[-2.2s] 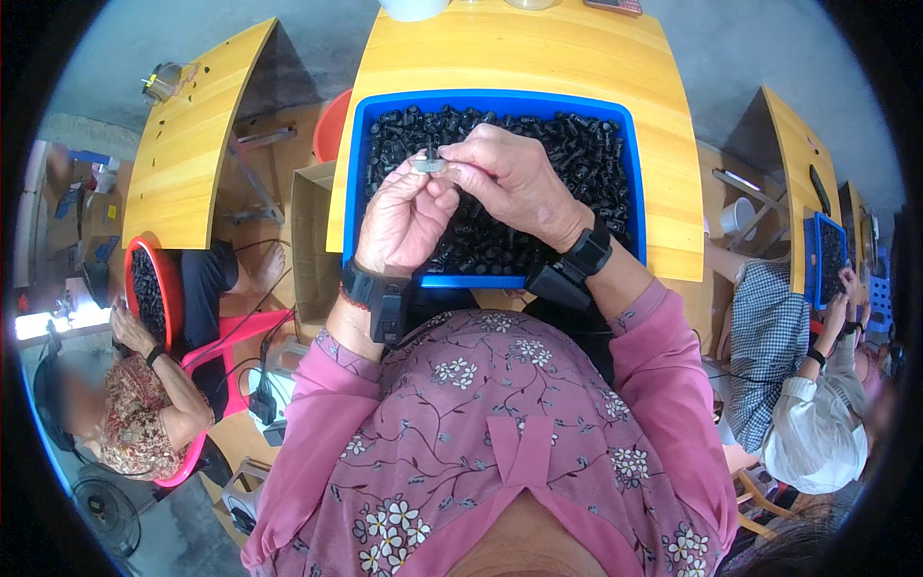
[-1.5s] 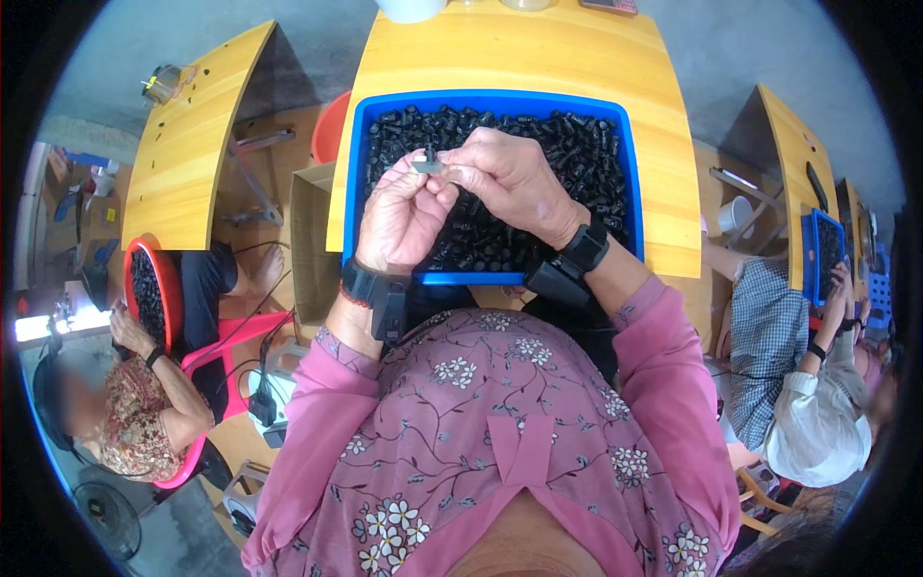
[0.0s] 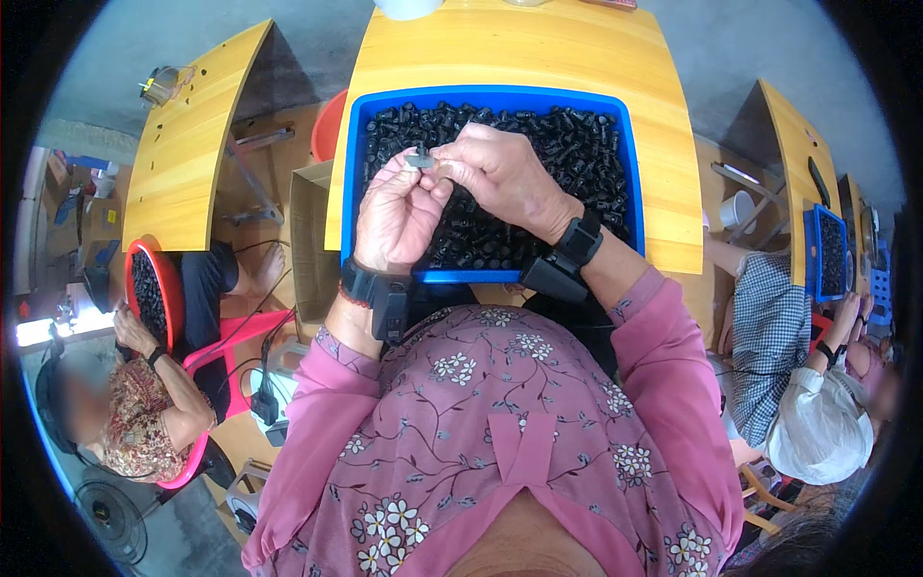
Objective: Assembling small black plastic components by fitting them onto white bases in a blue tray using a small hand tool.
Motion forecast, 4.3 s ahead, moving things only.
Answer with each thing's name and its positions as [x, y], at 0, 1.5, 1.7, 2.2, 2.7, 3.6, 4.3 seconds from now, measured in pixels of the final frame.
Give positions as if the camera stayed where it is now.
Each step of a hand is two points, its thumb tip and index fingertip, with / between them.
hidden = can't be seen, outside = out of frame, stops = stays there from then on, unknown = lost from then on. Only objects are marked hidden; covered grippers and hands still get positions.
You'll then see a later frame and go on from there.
small knife with pink handle: [430, 163] [430, 160] [437, 151] [432, 159] [452, 125] [485, 175] [476, 139]
small black plastic component: [421, 153] [421, 155] [421, 160] [424, 153] [426, 155] [277, 217] hidden
left hand: [411, 160]/[415, 156] [412, 163]/[418, 154] [410, 161]/[421, 155] [412, 158]/[420, 154] [417, 156]/[425, 154] [270, 218]/[272, 210] [314, 186]/[329, 167]
right hand: [447, 168]/[442, 161] [449, 166]/[443, 161] [454, 159]/[450, 153] [451, 163]/[445, 155] [462, 137]/[460, 130] [473, 204]/[475, 182] [458, 159]/[448, 147]

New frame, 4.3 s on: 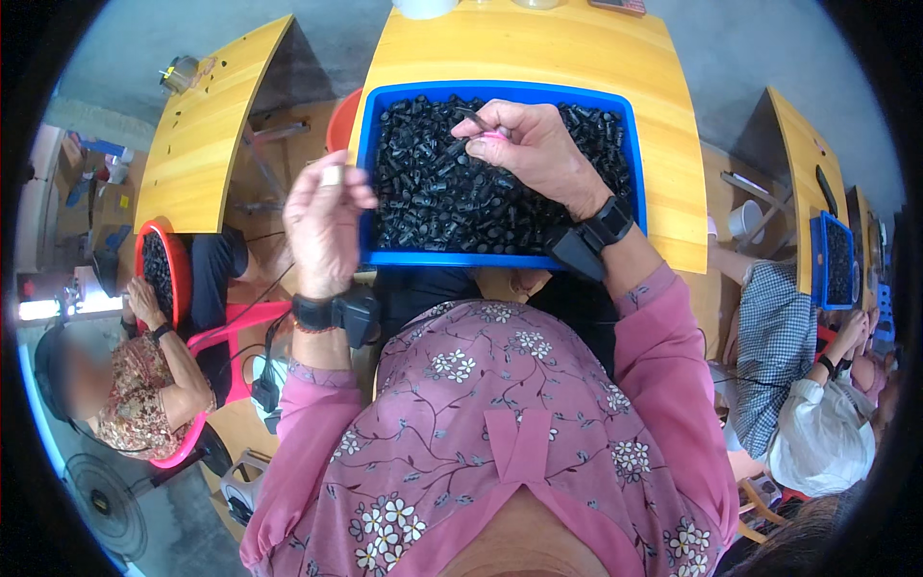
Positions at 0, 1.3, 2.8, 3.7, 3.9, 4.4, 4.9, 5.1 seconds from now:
small knife with pink handle: [489, 131] [477, 128] [489, 127] [480, 126] [491, 109] [476, 157] [491, 116] [486, 119]
small black plastic component: [457, 147] [454, 154] [458, 150] [458, 152] [439, 152] [308, 226] hidden hidden
left hand: [329, 171]/[345, 154] [435, 156]/[444, 152] [441, 155]/[446, 152] [443, 154]/[455, 143] [421, 157]/[443, 134] [297, 220]/[301, 215] [304, 188]/[305, 175] [413, 164]/[418, 148]
right hand: [471, 150]/[461, 138] [463, 144]/[462, 144] [471, 144]/[464, 138] [465, 141]/[466, 137] [480, 121]/[481, 120] [479, 164]/[472, 160] [467, 139]/[464, 128] [462, 139]/[459, 127]

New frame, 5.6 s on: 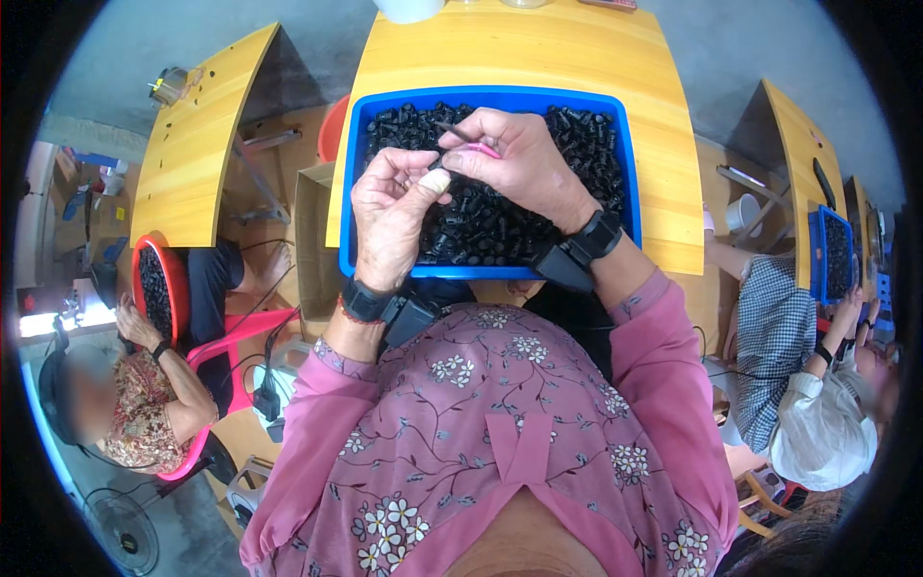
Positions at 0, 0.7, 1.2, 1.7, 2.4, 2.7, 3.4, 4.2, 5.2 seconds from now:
small knife with pink handle: [472, 143] [459, 149] [453, 136] [461, 145] [471, 140] [487, 144] [466, 136] [464, 149] [467, 146]
small black plastic component: [437, 163] [439, 162] [435, 163] [445, 168] [441, 166] [334, 183] hidden hidden hidden
small black plastic component: hidden hidden hidden hidden hidden hidden [452, 154] [433, 164] [440, 170]
left hand: [442, 173]/[433, 158] [419, 166]/[431, 161] [422, 167]/[435, 161] [426, 170]/[443, 164] [427, 168]/[442, 161] [321, 187]/[332, 187] [286, 229]/[291, 225] [415, 163]/[429, 154] [427, 167]/[434, 163]

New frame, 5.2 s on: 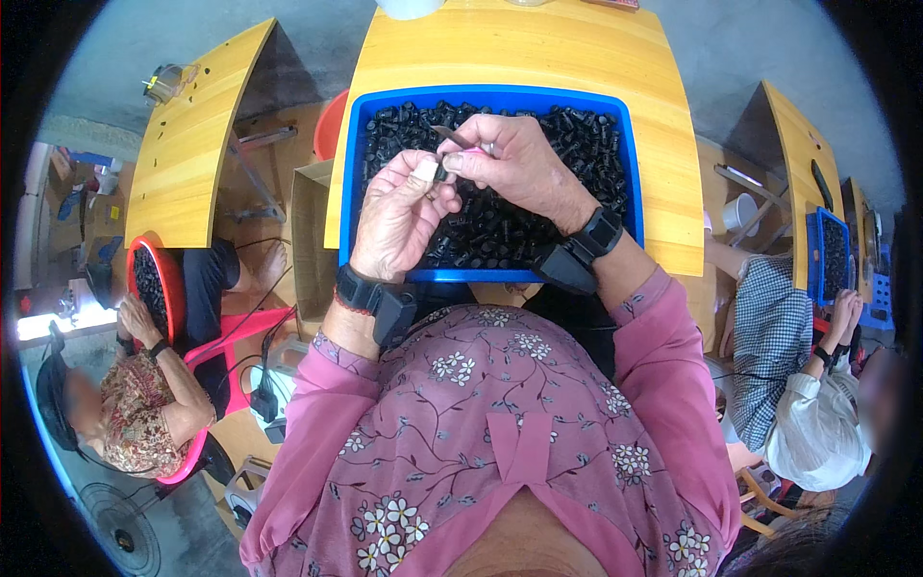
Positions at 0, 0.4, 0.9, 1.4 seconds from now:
small knife with pink handle: [467, 146] [475, 130] [469, 145] [441, 152]

